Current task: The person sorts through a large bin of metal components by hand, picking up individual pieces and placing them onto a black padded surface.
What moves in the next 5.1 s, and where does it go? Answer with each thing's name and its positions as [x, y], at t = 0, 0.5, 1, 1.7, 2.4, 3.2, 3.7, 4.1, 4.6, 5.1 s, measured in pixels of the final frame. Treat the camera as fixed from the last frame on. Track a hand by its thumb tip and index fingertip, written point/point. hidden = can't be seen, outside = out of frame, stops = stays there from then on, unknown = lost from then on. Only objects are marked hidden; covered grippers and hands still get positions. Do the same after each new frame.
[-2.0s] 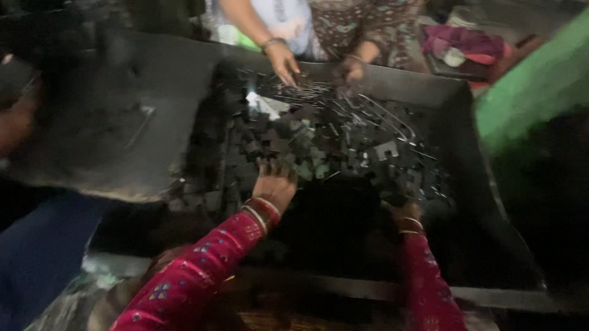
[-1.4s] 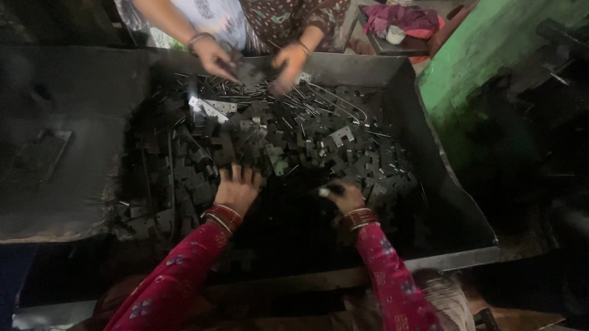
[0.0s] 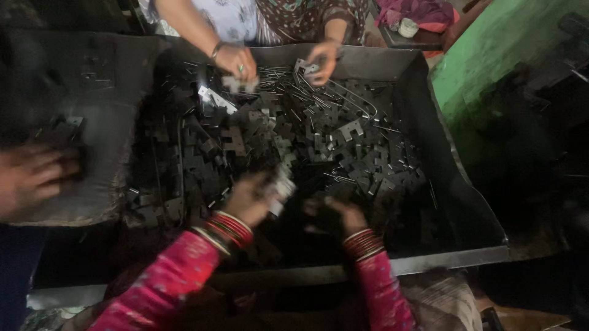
notched metal hinge plate: [279, 191] [145, 112] [71, 121] [61, 144] stops
dark metal hinge plate: hidden hidden hidden hidden [276, 203] [262, 166] [7, 136] [9, 159] stops
dark metal hinge plate: hidden hidden hidden hidden hidden hidden hidden [350, 191] [336, 193] [319, 205]
left hand: [282, 193]/[272, 183] [160, 136]/[162, 141] [99, 132]/[100, 136] [272, 243]/[269, 244] [272, 213]/[270, 207] [259, 183]/[254, 177] [22, 137]/[3, 121] [251, 209]/[249, 212] [256, 231]/[254, 230] [262, 240]/[258, 238]
right hand: [333, 203]/[318, 203] [325, 208]/[338, 196] [336, 214]/[350, 207] [333, 189]/[337, 197] [335, 190]/[339, 183] [312, 206]/[321, 197] [341, 214]/[347, 195] [358, 185]/[359, 178] [325, 197]/[333, 203] [312, 217]/[316, 204]

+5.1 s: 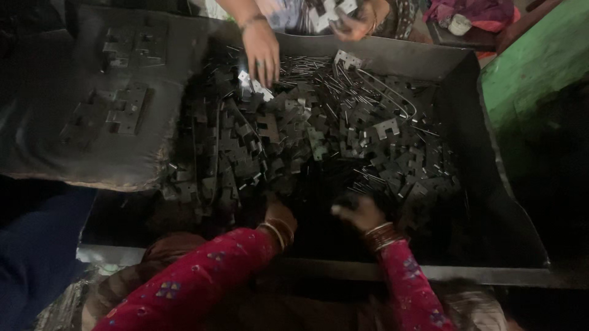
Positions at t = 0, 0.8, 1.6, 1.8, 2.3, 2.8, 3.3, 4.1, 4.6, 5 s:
notched metal hinge plate: hidden hidden [315, 196] [313, 185] [222, 99] [37, 106] [40, 114] [45, 129] stops
dark metal hinge plate: [344, 200] [328, 194] [369, 189] [393, 184] hidden hidden hidden hidden hidden hidden
notched metal hinge plate: hidden hidden hidden hidden hidden hidden hidden [282, 156] [319, 201] [256, 125]
left hand: [283, 228]/[279, 225] [319, 203]/[309, 183] [300, 203]/[306, 182] [302, 191]/[303, 180] [226, 115]/[227, 121] [57, 85]/[29, 69] [284, 222]/[279, 214] [274, 149]/[290, 148] [323, 219]/[313, 204] [270, 146]/[264, 127]
right hand: [336, 212]/[341, 200] [341, 192]/[325, 191] [354, 194]/[367, 189] [409, 169]/[394, 166] [349, 215]/[350, 203] [346, 216]/[346, 205] [344, 213]/[344, 198] [373, 184]/[372, 188] [334, 194]/[322, 190] [355, 219]/[365, 208]

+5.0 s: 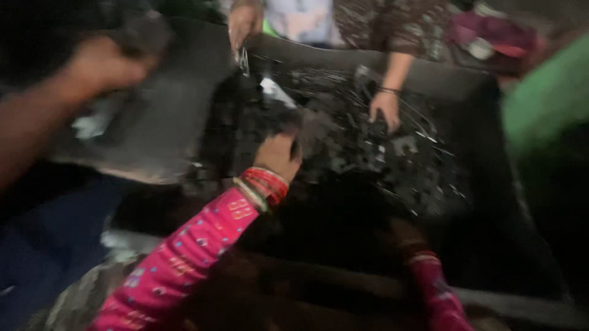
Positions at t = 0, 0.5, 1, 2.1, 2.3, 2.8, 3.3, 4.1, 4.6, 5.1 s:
notched metal hinge plate: [291, 129] [143, 99] [158, 117] [158, 117] [158, 117] hidden hidden hidden hidden hidden
notched metal hinge plate: hidden hidden hidden [325, 193] [320, 182] [316, 168] [152, 112] [162, 119] [162, 119] hidden
dark metal hinge plate: hidden hidden [456, 227] [394, 212] [393, 233] hidden hidden hidden hidden hidden
dark metal hinge plate: hidden hidden hidden hidden hidden hidden hidden [421, 217] [416, 207] [369, 182]
left hand: [298, 152]/[294, 134] [176, 85]/[152, 57] [302, 226]/[299, 224] [320, 189]/[328, 177] [321, 174]/[326, 163] [314, 184]/[317, 179] [188, 95]/[168, 66] [289, 230]/[290, 227] [325, 177]/[330, 173] [320, 181]/[317, 168]
right hand: [373, 233]/[383, 224] [394, 238]/[394, 222] [499, 230]/[462, 208] [405, 211]/[403, 207] [403, 215]/[400, 209] [353, 228]/[354, 219] [362, 239]/[362, 220] [418, 206]/[423, 202] [430, 191]/[416, 188] [358, 181]/[363, 175]

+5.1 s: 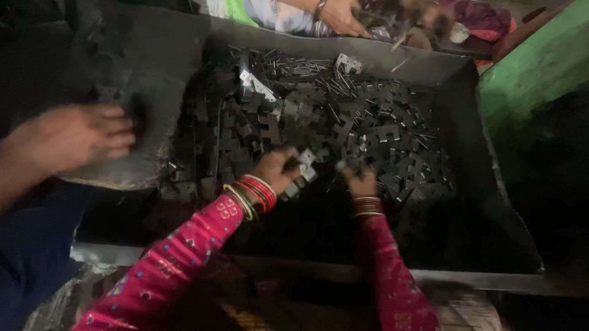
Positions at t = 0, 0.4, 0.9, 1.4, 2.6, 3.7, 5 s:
notched metal hinge plate: [299, 174] [326, 192] [105, 87] [127, 107] hidden hidden hidden
dark metal hinge plate: [352, 168] [332, 190] hidden hidden hidden hidden hidden
dark metal hinge plate: hidden hidden hidden [372, 181] [345, 186] [373, 205] hidden
left hand: [302, 171]/[299, 158] [329, 210]/[316, 186] [137, 90]/[126, 77] [284, 189]/[285, 188] [273, 220]/[271, 218] [295, 222]/[295, 216] [162, 108]/[154, 110]
right hand: [342, 168]/[346, 162] [345, 184]/[332, 185] [320, 211]/[334, 198] [398, 192]/[394, 178] [333, 198]/[342, 192] [381, 191]/[378, 189] [373, 240]/[373, 230]

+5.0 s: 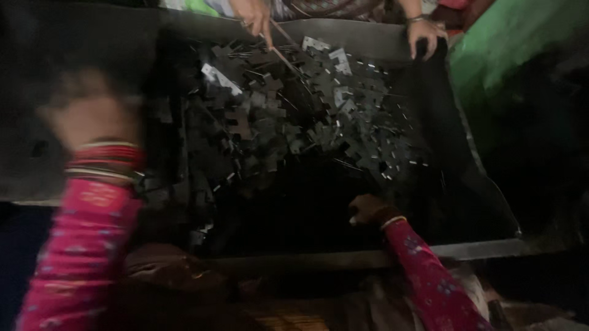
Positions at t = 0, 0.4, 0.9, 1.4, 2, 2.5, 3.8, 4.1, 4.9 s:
notched metal hinge plate: hidden [386, 185] [292, 201] [351, 182] [312, 192] hidden hidden hidden hidden
notched metal hinge plate: hidden hidden [260, 170] [260, 180] [304, 192] [19, 94] hidden hidden hidden
notched metal hinge plate: hidden hidden hidden hidden hidden hidden [276, 182] [254, 155] [45, 105]
left hand: [111, 117]/[102, 120] [228, 175]/[226, 171] [252, 171]/[229, 172] [266, 181]/[264, 162] [305, 205]/[297, 191] [59, 128]/[14, 90] [274, 164]/[279, 159] [255, 132]/[262, 137] [84, 123]/[76, 134]
right hand: [356, 224]/[356, 214] [396, 177]/[383, 169] [293, 208]/[293, 198] [371, 167]/[359, 166] [326, 185]/[309, 179] [343, 221]/[346, 208] [295, 184]/[299, 175] [360, 163]/[348, 167] [351, 228]/[353, 215]

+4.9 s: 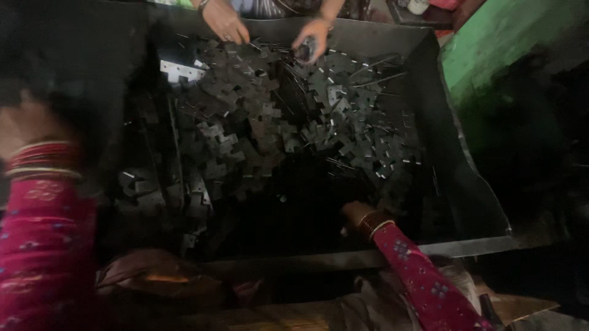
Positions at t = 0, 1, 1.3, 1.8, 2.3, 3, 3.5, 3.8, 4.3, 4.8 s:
notched metal hinge plate: [32, 103] [51, 125] [51, 125] [51, 125] hidden hidden hidden hidden hidden hidden
notched metal hinge plate: hidden [276, 155] [263, 169] [274, 162] [278, 151] [25, 97] [66, 105] hidden hidden hidden
notched metal hinge plate: hidden hidden hidden hidden hidden [371, 187] [414, 186] [331, 173] [342, 178] [304, 185]
notched metal hinge plate: hidden hidden hidden hidden hidden hidden hidden [267, 150] [251, 121] [284, 180]
left hand: [74, 122]/[65, 133] [274, 137]/[265, 124] [260, 158]/[258, 144] [279, 166]/[279, 151] [266, 164]/[271, 144] [22, 79]/outside [272, 174]/[275, 162] [272, 172]/[280, 160] [247, 109]/[248, 104] [280, 189]/[278, 179]
right hand: [347, 230]/[349, 217] [293, 195]/[299, 177] [280, 200]/[276, 186] [339, 181]/[329, 173] [361, 197]/[380, 199] [381, 185]/[390, 177] [418, 180]/[409, 164] [317, 181]/[328, 180] [358, 171]/[356, 179] [325, 176]/[303, 179]

